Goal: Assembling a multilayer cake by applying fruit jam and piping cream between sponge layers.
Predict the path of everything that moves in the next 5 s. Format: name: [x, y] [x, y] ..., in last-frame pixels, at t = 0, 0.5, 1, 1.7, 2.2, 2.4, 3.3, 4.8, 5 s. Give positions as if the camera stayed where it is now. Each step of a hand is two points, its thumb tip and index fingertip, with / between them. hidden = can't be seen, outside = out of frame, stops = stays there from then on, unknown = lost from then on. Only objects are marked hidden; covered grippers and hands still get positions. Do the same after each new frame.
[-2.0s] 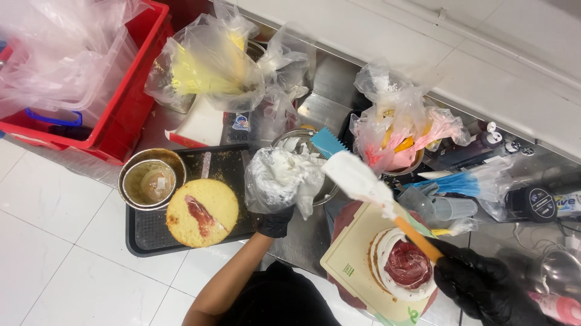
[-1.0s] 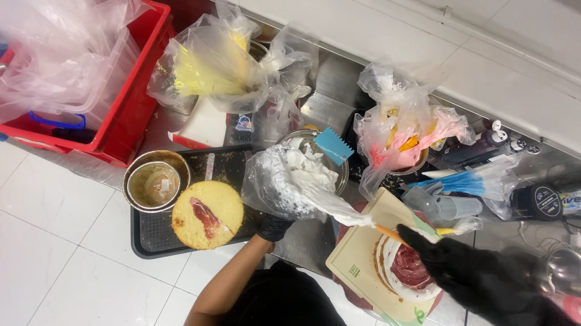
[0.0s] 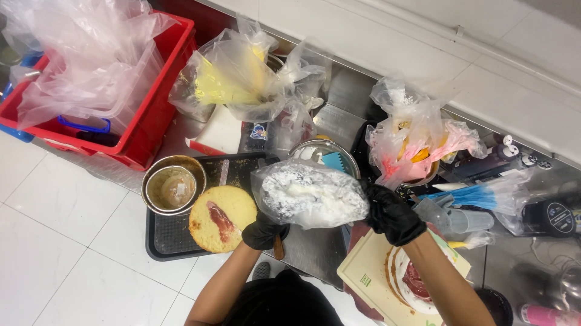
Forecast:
piping bag of white cream: [310, 194] [327, 193] [325, 200] [338, 188] [342, 158] [337, 165] [345, 201] [465, 269] [470, 266]
left hand: [304, 197]/[298, 175] [295, 183]/[303, 175] [316, 172]/[318, 161] [333, 153]/[340, 136] [345, 181]/[346, 146] [340, 178]/[343, 143] [251, 284]/[263, 244] [331, 272]/[348, 275] [335, 266]/[353, 271]
right hand: [370, 188]/[356, 185] [359, 219]/[347, 207] [344, 196]/[335, 175] [339, 156]/[328, 148] [341, 145]/[332, 130] [343, 146]/[331, 138] [343, 195]/[336, 195] [502, 269]/[486, 270] [502, 267]/[488, 269]

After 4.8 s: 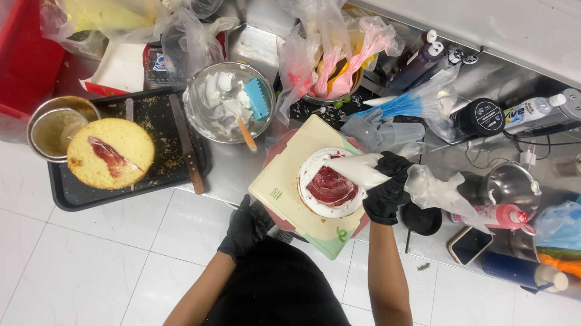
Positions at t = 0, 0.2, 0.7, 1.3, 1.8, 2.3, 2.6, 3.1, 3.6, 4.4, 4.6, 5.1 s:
piping bag of white cream: [370, 172] [377, 169] [368, 190] [356, 214] [380, 197] [387, 204] [357, 227] [465, 224] [380, 228] [364, 230] [367, 227] [368, 237]
left hand: [248, 196]/[270, 198] [251, 190]/[273, 193] [264, 186]/[281, 196] [269, 185]/[278, 189] [265, 184]/[275, 191] [262, 181]/[276, 187] [260, 180]/[275, 189] [259, 176]/[278, 187] [281, 194]/[288, 181] [278, 194]/[284, 182] [277, 197]/[280, 181] [275, 190]/[281, 180]
right hand: [401, 165]/[390, 170] [404, 163]/[394, 169] [397, 173]/[392, 178] [388, 208]/[388, 211] [355, 210]/[360, 212] [368, 225]/[370, 221] [367, 229]/[369, 225] [537, 241]/[518, 223] [415, 216]/[396, 214] [390, 222]/[375, 226] [384, 223]/[368, 228] [392, 229]/[378, 234]

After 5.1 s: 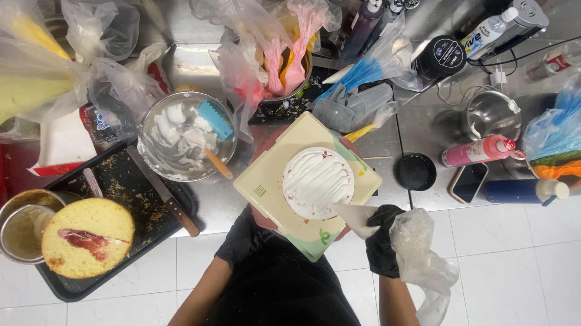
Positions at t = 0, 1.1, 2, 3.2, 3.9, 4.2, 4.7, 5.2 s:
piping bag of white cream: [368, 222] [377, 193] [392, 140] [339, 127] [347, 184] hidden hidden hidden
round sponge layer with jam streak: [88, 238] [88, 238] [88, 238] [81, 247] [51, 222] [155, 175] [317, 157] [302, 181]
layered cake on square board: [317, 184] [305, 187] [300, 190] stops
left hand: [261, 214]/[264, 199] [229, 205]/[259, 204] [73, 303]/[72, 296] [55, 281]/[54, 277] [11, 248]/outside [91, 204]/[77, 179] [276, 183]/[284, 160] [282, 213]/[304, 205]
right hand: [386, 213]/[375, 219] [403, 187]/[405, 182] [401, 172]/[405, 161] [368, 140]/[354, 144] [360, 124]/[346, 113] [310, 167]/[291, 146] [349, 165]/[341, 142] [335, 181]/[327, 161]

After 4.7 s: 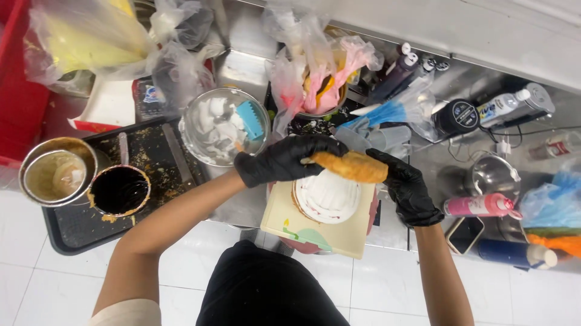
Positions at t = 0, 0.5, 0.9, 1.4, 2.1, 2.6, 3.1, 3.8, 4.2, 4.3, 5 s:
round sponge layer with jam streak: [350, 166] [330, 184] [329, 180] [326, 176] [325, 178] [328, 176] [330, 178] [330, 180] [326, 185] [325, 184] [322, 183]
layered cake on square board: [325, 197] [325, 197] [325, 197] [325, 197] [325, 197] [322, 183] [325, 186] [327, 188] [320, 192] [320, 192] [314, 193]
dark pink cake turntable: [320, 201] [320, 201] [320, 201] [320, 201] [320, 201] [318, 187] [323, 188] [325, 191] [317, 196] [317, 196] [310, 199]
left hand: [322, 170]/[337, 151] [311, 204]/[335, 199] [324, 228]/[353, 186] [336, 211]/[358, 180] [348, 202]/[367, 179] [359, 193]/[358, 152] [358, 191]/[362, 152] [277, 209]/[278, 185] [216, 219]/[196, 205] [204, 220]/[183, 215] [252, 217]/[267, 220]
right hand: [379, 177]/[375, 156] [364, 189]/[362, 168] [361, 188]/[367, 168] [364, 215]/[374, 199] [363, 217]/[377, 200] [376, 208]/[394, 192] [367, 190]/[373, 171] [323, 187]/[339, 154] [313, 194]/[325, 158] [318, 189]/[326, 157] [388, 183]/[389, 162]

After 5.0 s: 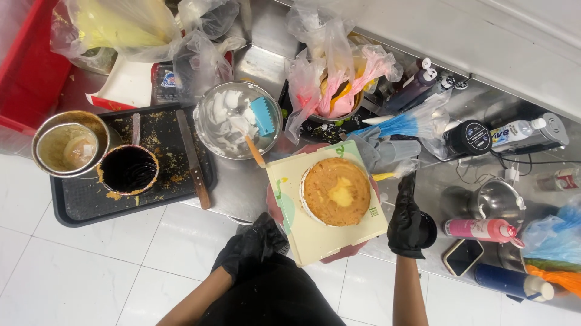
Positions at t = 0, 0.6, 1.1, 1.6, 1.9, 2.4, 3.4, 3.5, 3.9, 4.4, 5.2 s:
round sponge layer with jam streak: [337, 191] [342, 192] [345, 189] [344, 186] [337, 187] [336, 190] [340, 190] [340, 189] [347, 183] stops
layered cake on square board: [329, 200] [332, 198] [335, 193] [338, 189] [333, 188] [333, 191] [334, 190] [333, 189] [338, 184] [336, 189] [331, 191]
dark pink cake turntable: [324, 205] [330, 201] [330, 196] [334, 191] [329, 190] [330, 192] [330, 191] [328, 189] [332, 185] [329, 190] [325, 193]
left hand: [263, 215]/[277, 220] [255, 193]/[267, 189] [262, 191]/[280, 198] [262, 187]/[279, 203] [263, 195]/[284, 213] [264, 193]/[279, 205] [265, 194]/[286, 209] [263, 194]/[280, 212] [283, 213]/[292, 201] [287, 226]/[288, 215] [273, 206]/[288, 212]
right hand: [404, 199]/[407, 178] [373, 226]/[381, 210] [360, 234]/[370, 217] [314, 254]/[325, 233] [307, 254]/[319, 239] [319, 250]/[330, 238] [314, 262]/[328, 245] [334, 247]/[347, 230] [339, 239]/[355, 222] [309, 254]/[319, 236] [362, 255]/[361, 253]

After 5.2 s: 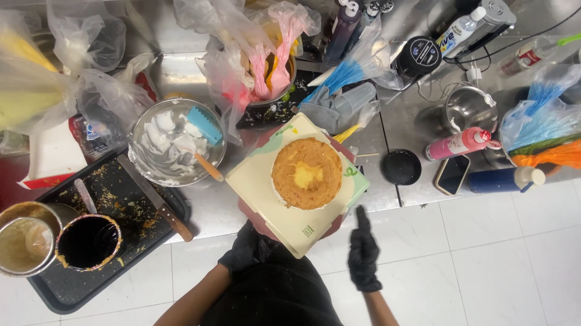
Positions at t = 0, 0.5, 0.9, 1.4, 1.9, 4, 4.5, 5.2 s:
piping bag of white cream: hidden hidden hidden hidden hidden hidden [475, 182] [392, 175]
round sponge layer with jam streak: [307, 173] [318, 177] stops
layered cake on square board: [300, 183] [313, 187] stops
left hand: [255, 217]/[272, 215] [247, 228]/[270, 223] [203, 211]/[203, 200] [219, 190]/[235, 183] [252, 219]/[267, 214] outside/[326, 310] [390, 259]/[374, 240] [329, 255]/[325, 247]
right hand: [354, 232]/[351, 232] [358, 130]/[353, 136] [354, 143]/[350, 147] [361, 151]/[350, 148] [373, 113]/[368, 108] unknown

